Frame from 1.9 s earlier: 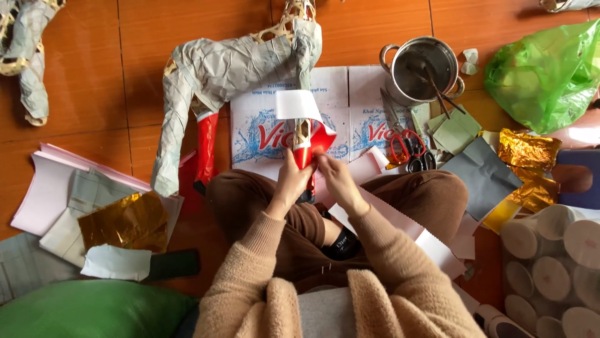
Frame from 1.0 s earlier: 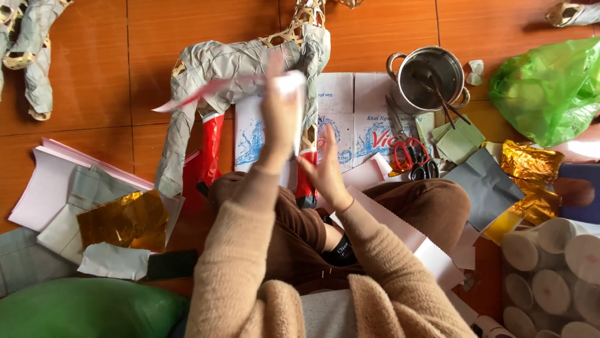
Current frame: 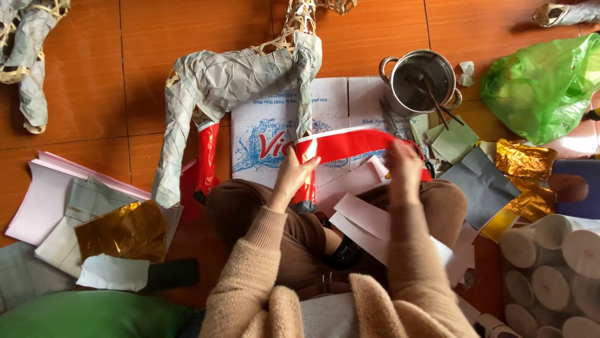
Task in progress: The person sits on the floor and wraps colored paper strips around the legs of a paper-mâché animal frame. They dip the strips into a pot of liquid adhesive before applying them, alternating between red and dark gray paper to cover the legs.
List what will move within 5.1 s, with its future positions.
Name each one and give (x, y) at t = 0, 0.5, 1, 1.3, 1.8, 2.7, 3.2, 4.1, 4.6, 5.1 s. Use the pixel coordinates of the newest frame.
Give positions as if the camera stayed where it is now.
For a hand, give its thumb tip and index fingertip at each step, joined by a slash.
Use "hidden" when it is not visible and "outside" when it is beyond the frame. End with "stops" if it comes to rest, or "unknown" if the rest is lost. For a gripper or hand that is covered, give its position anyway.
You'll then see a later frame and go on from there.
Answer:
red paper strip with white back: (354, 143) (343, 142) (290, 137) (290, 72) (351, 113) (286, 98) (322, 102) (300, 109) (302, 116) (305, 121)
left hand: (324, 160)/(303, 148) (323, 165)/(307, 144) (300, 145)/(262, 124) (305, 88)/(282, 63) (327, 134)/(304, 123) (287, 99)/(262, 66) (313, 92)/(292, 69) (326, 115)/(299, 93) (297, 89)/(302, 110) (298, 99)/(294, 108)
right hand: (393, 139)/(391, 148) (291, 152)/(302, 144) (300, 153)/(302, 145) (294, 151)/(303, 133) (322, 131)/(321, 141) (304, 96)/(292, 117) (318, 105)/(316, 111) (303, 95)/(298, 104) (309, 97)/(313, 90) (432, 132)/(430, 117)

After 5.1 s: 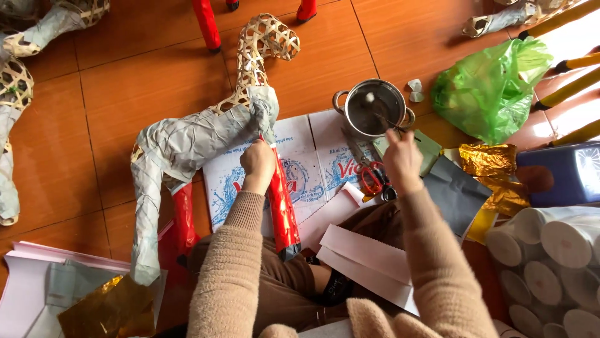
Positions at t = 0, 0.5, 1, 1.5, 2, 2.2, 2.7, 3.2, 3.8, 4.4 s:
red paper strip with white back: (275, 161) (273, 157) (270, 157) (270, 158) (268, 157) (269, 156) (277, 167) (279, 157) (283, 166) (334, 82)
thin dark glue stick: (386, 120) (358, 143) (282, 163) (281, 164) (352, 116) (378, 116) (384, 131) stops
left hand: (263, 143)/(262, 151) (265, 139)/(263, 135) (244, 142)/(249, 135) (228, 140)/(248, 130) (233, 134)/(254, 126) (234, 133)/(254, 126) (231, 137)/(256, 128) (266, 155)/(271, 155) (262, 161)/(260, 147) (143, 259)/(119, 253)
right hand: (393, 150)/(388, 136) (363, 163)/(356, 165) (310, 179)/(299, 173) (309, 183)/(296, 174) (359, 141)/(357, 130) (378, 136)/(375, 124) (259, 135)/(271, 139) (265, 135)/(273, 137) (249, 137)/(276, 110) (285, 179)/(270, 170)

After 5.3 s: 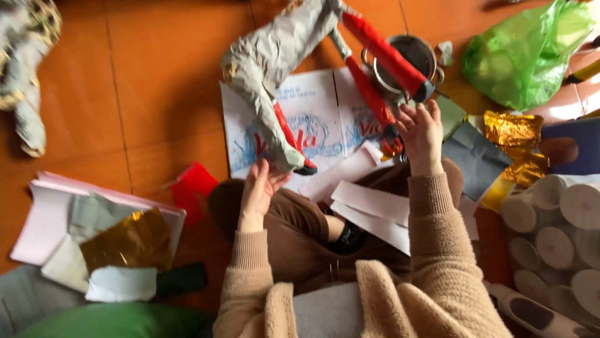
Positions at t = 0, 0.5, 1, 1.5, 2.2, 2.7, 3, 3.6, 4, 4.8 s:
dark gray paper sheet: hidden hidden (472, 163) (477, 159) (523, 151) (333, 181) (316, 182) (292, 171) (284, 158) (277, 154)
left hand: (266, 157)/(269, 158) (263, 144)/(289, 133) (289, 149)/(292, 150) (282, 181)/(291, 177) (316, 192)/(320, 188) (306, 180)/(307, 172) (289, 184)/(288, 176) (263, 168)/(277, 167) (264, 162)/(276, 161) (281, 166)/(282, 158)
right hand: (421, 105)/(429, 100) (395, 145)/(395, 145) (495, 195)/(493, 201) (487, 187)/(496, 187) (551, 164)/(544, 161) (301, 221)/(301, 198) (320, 163)/(323, 154) (289, 159)/(289, 146) (306, 195)/(273, 176) (277, 149)/(285, 150)

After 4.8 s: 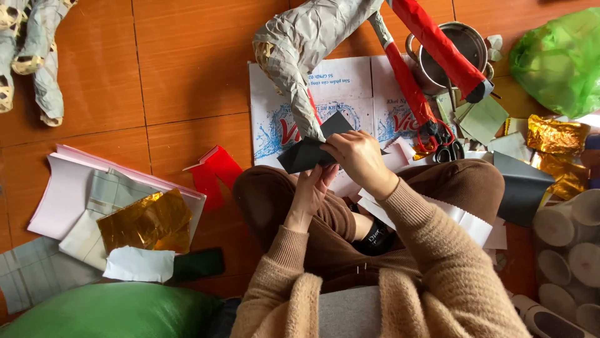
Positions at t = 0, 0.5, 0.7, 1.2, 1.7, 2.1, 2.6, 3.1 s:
dark gray paper sheet: (314, 148) (322, 149) (324, 144) (324, 151) (338, 143) (325, 140) (320, 153) (322, 153)
left hand: (320, 162)/(321, 154) (319, 145)/(319, 139) (319, 135)/(317, 130) (320, 130)/(312, 117) (325, 127)/(311, 114) (320, 127)/(311, 115) (312, 131)/(316, 118) (325, 133)/(319, 125)
right hand: (323, 146)/(331, 148) (322, 142)/(328, 141) (324, 140)/(326, 140) (318, 131)/(318, 127) (343, 162)/(340, 146) (309, 130)/(317, 106) (285, 121)/(295, 83) (281, 110)/(291, 68)

